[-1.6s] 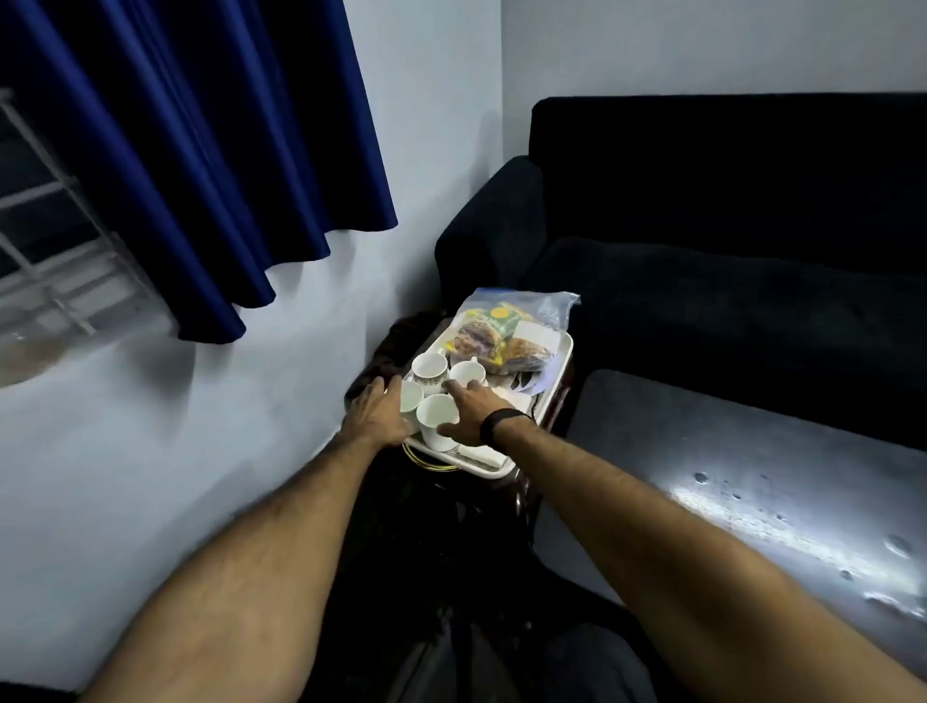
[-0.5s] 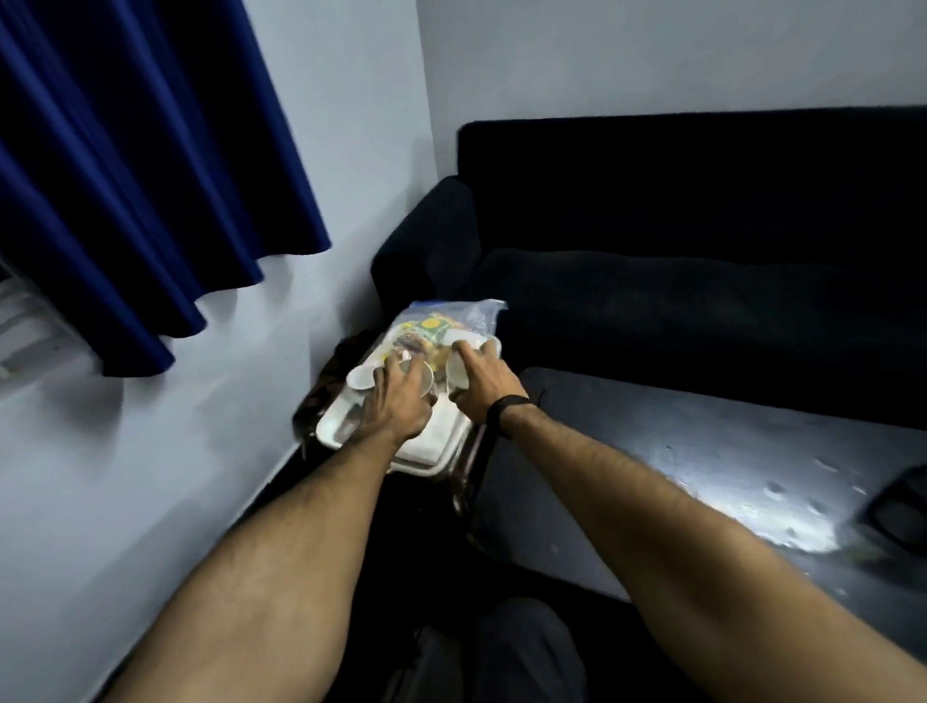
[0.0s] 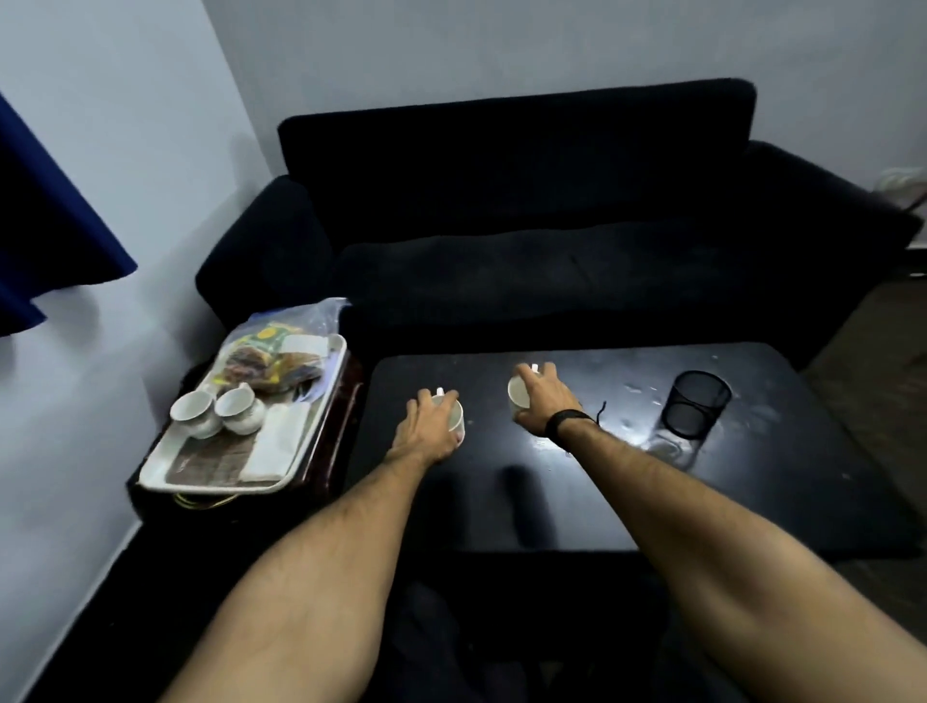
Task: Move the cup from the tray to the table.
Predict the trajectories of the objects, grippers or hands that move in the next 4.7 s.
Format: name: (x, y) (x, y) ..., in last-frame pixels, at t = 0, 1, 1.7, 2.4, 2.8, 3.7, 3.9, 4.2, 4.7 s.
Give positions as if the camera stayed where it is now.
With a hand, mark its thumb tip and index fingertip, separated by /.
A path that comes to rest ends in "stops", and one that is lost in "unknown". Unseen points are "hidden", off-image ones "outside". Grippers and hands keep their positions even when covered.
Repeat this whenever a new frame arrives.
plain white mug: (452, 416) (501, 427) (493, 429) stops
plain white mug: (523, 390) (545, 427) (552, 430) stops
rounded white patterned cup: (196, 415) (196, 415) (196, 415) (192, 407) (209, 405) (356, 332) (426, 337) (482, 364) (502, 384)
rounded white patterned cup: (239, 410) (239, 410) (239, 410) (234, 410) (234, 409) (414, 311) (506, 311) (543, 348) (536, 385)
left hand: (459, 429)/(455, 397) (507, 440)/(507, 404) (442, 394)/(427, 366) (211, 430)/(199, 398) (221, 411)/(207, 380) (367, 339)/(356, 313) (436, 345)/(429, 324) (490, 364)/(483, 354) (512, 389)/(505, 371)
right hand: (517, 410)/(517, 380) (543, 438)/(539, 411) (474, 405)/(471, 356) (230, 428)/(234, 387) (228, 424)/(223, 393) (405, 319)/(409, 296) (496, 319)/(502, 301) (534, 358)/(538, 337) (531, 393)/(532, 373)

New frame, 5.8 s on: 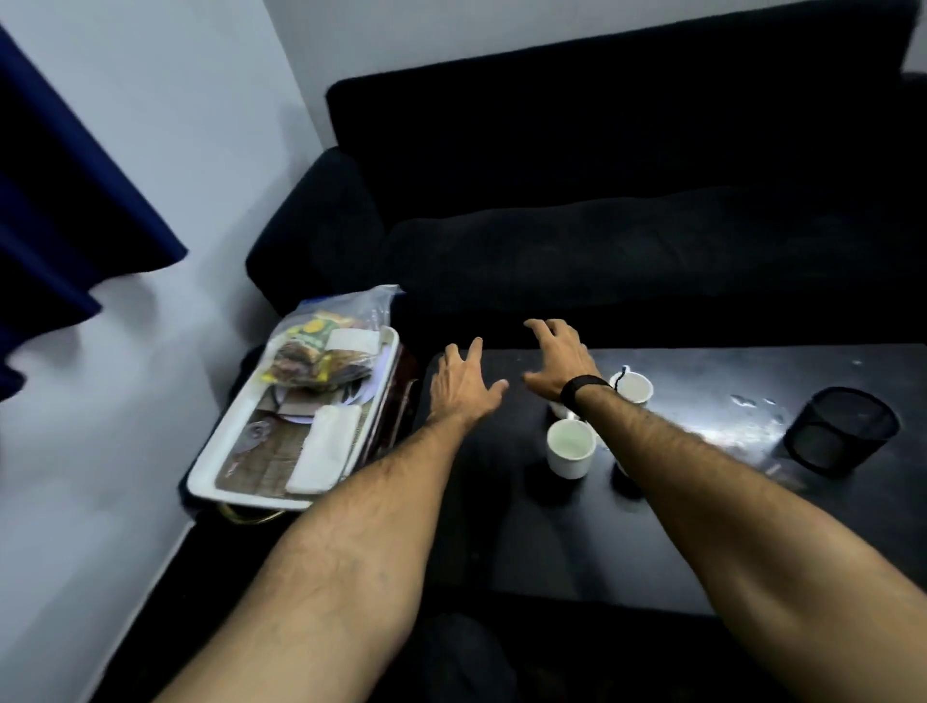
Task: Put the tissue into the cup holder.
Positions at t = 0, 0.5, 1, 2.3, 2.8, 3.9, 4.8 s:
folded white tissue: (324, 448) (324, 448) (332, 439) (589, 355) (893, 376) (862, 408) (868, 405)
left hand: (506, 381)/(475, 337) (323, 458)/(301, 441) (322, 463)/(316, 460) (589, 366)/(581, 376) (750, 428)/(743, 443) (749, 471)/(738, 437) (643, 438)/(624, 386)
right hand: (526, 378)/(529, 326) (363, 449)/(370, 413) (337, 461)/(361, 439) (623, 378)/(620, 355) outside (909, 397)/(897, 377) (684, 385)/(700, 319)

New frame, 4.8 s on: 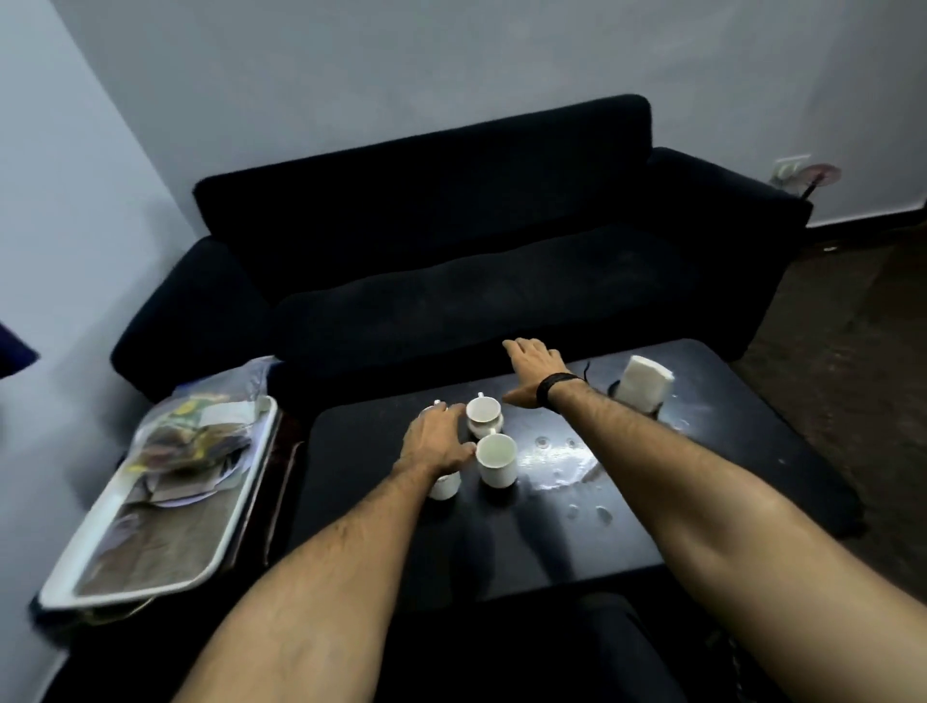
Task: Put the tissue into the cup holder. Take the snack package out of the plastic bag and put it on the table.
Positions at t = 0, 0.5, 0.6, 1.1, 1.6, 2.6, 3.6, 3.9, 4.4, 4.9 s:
clear zip plastic bag: (200, 422) (200, 422) (200, 422) (200, 422) (208, 416) (217, 410) (331, 458) (331, 478) (346, 490) (351, 492)
yellow-green snack packages: (185, 438) (185, 438) (185, 438) (185, 438) (192, 431) (197, 441) (327, 479) (333, 499) (350, 517) (356, 523)
left hand: (475, 445)/(460, 407) (281, 492)/(254, 452) (253, 507)/(226, 473) (219, 491)/(189, 471) (238, 504)/(210, 490) (237, 503)/(209, 491) (300, 392)/(285, 437) (322, 443)/(304, 461) (323, 461)/(335, 464) (340, 465)/(342, 477)
right hand: (503, 397)/(508, 344) (303, 449)/(302, 390) (275, 464)/(275, 406) (228, 467)/(242, 425) (216, 444)/(251, 407) (235, 406)/(227, 406) (363, 505)/(354, 504) (360, 529)/(361, 519) (324, 441)/(330, 460) (342, 464)/(354, 470)

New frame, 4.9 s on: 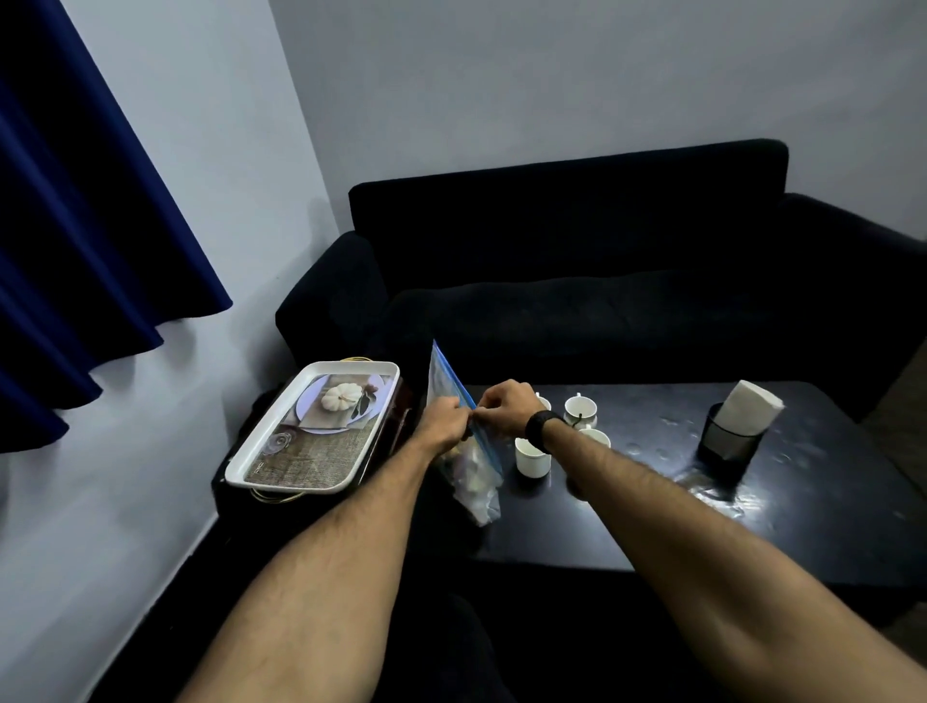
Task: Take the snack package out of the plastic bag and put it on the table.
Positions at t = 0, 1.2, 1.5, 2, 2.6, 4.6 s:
clear zip plastic bag: (465, 445) (468, 452) (469, 449) (478, 449) (486, 450) (491, 412)
yellow-green snack packages: (468, 470) (468, 472) (471, 472) (477, 476) (486, 481) (460, 411)
left hand: (467, 416)/(470, 424) (432, 409)/(423, 413) (398, 412)/(389, 421) (439, 429)/(416, 410) (457, 437)/(443, 415) (424, 412)/(450, 421)
right hand: (472, 413)/(480, 421) (492, 396)/(491, 393) (521, 386)/(523, 383) (520, 412)/(517, 383) (523, 399)/(508, 365) (475, 420)/(476, 406)

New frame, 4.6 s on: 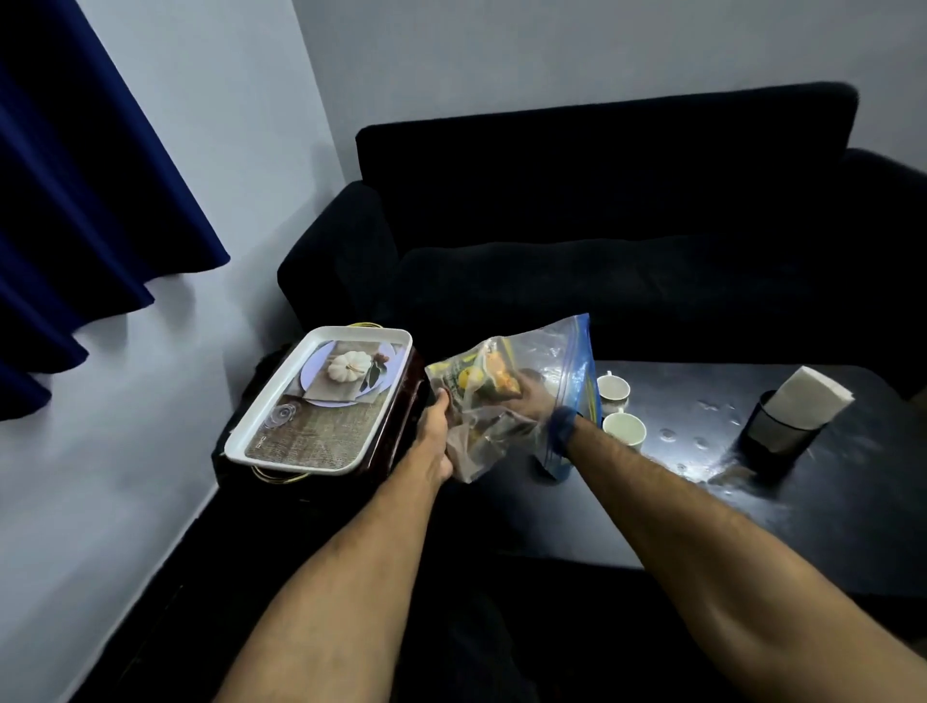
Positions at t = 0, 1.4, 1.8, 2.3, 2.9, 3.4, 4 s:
clear zip plastic bag: (519, 396) (446, 374) (383, 357) (422, 361) (432, 400) (439, 401) (449, 401)
yellow-green snack packages: (482, 393) (572, 342) (560, 370) (484, 437) (495, 448) (498, 437) (501, 432)
left hand: (442, 393)/(471, 402) (356, 382)/(364, 382) (309, 401)/(316, 395) (354, 394)/(376, 384) (372, 429)/(384, 418) (391, 430)/(412, 434) (419, 427)/(437, 435)
right hand: (499, 404)/(499, 387) (569, 343)/(574, 339) (557, 372)/(567, 361) (473, 435)/(486, 429) (495, 433)/(522, 442) (497, 422)/(523, 445) (494, 420)/(525, 446)

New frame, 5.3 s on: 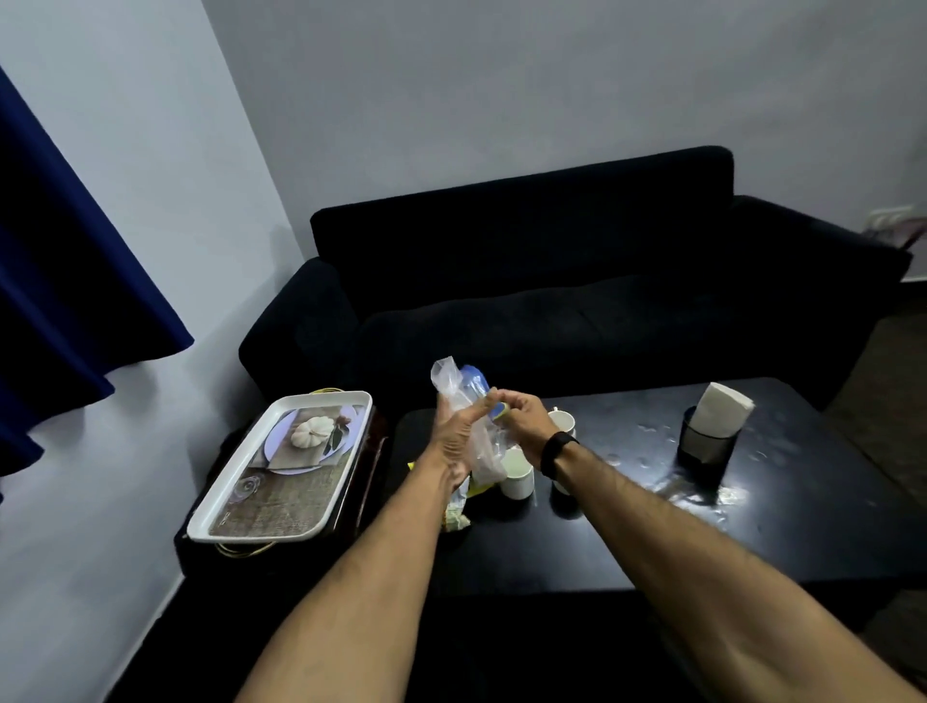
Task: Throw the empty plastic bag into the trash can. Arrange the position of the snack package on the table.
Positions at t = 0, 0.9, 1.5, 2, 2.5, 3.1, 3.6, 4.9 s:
clear zip plastic bag: (472, 419) (553, 360) (697, 390) outside outside outside hidden hidden
yellow-green snack packages: (456, 504) (456, 504) (456, 504) (456, 504) (456, 504) (456, 504) (456, 504) (444, 483)
left hand: (502, 397)/(466, 380) (499, 336)/(572, 352) (702, 418)/(673, 388) (773, 503)/(762, 468) (904, 687)/(898, 646) outside/(870, 676) (839, 607)/(840, 572) (450, 525)/(424, 518)
right hand: (489, 415)/(477, 409) (559, 372)/(563, 343) (691, 422)/(704, 379) outside outside outside outside (461, 488)/(445, 463)

